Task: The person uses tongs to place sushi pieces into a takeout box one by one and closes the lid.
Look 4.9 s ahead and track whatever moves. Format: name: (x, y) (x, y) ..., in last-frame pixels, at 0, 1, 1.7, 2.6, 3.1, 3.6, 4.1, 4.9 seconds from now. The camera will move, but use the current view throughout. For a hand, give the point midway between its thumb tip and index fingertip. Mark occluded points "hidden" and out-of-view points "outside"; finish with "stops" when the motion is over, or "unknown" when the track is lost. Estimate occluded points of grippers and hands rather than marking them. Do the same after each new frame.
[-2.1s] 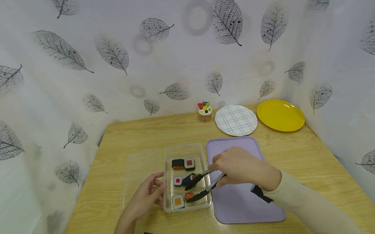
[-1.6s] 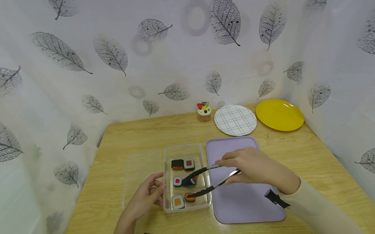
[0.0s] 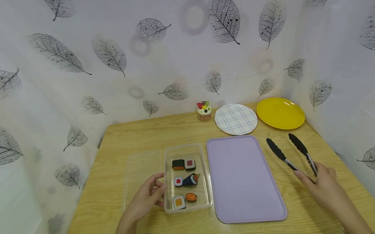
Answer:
black and steel tongs: (304, 168) hidden (297, 174) stops
clear plastic box lid: (144, 179) (144, 179) (144, 179) (144, 179) (144, 178) (132, 174) (126, 153) (135, 146)
left hand: (165, 180) (163, 180) (133, 170) (121, 170) (124, 172) (106, 174) (99, 168) (104, 165)

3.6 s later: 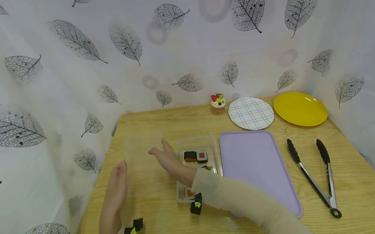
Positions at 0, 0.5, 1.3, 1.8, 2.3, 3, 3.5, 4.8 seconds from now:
clear plastic box lid: (146, 164) (142, 143) (151, 137) (160, 141) (185, 149) (200, 168) stops
left hand: (121, 162) (115, 157) (121, 154) (129, 156) (157, 163) (177, 181) (179, 182) (189, 146)
right hand: (156, 143) (163, 131) (181, 137) (193, 141) (201, 161) (212, 188) (211, 190) (200, 146)

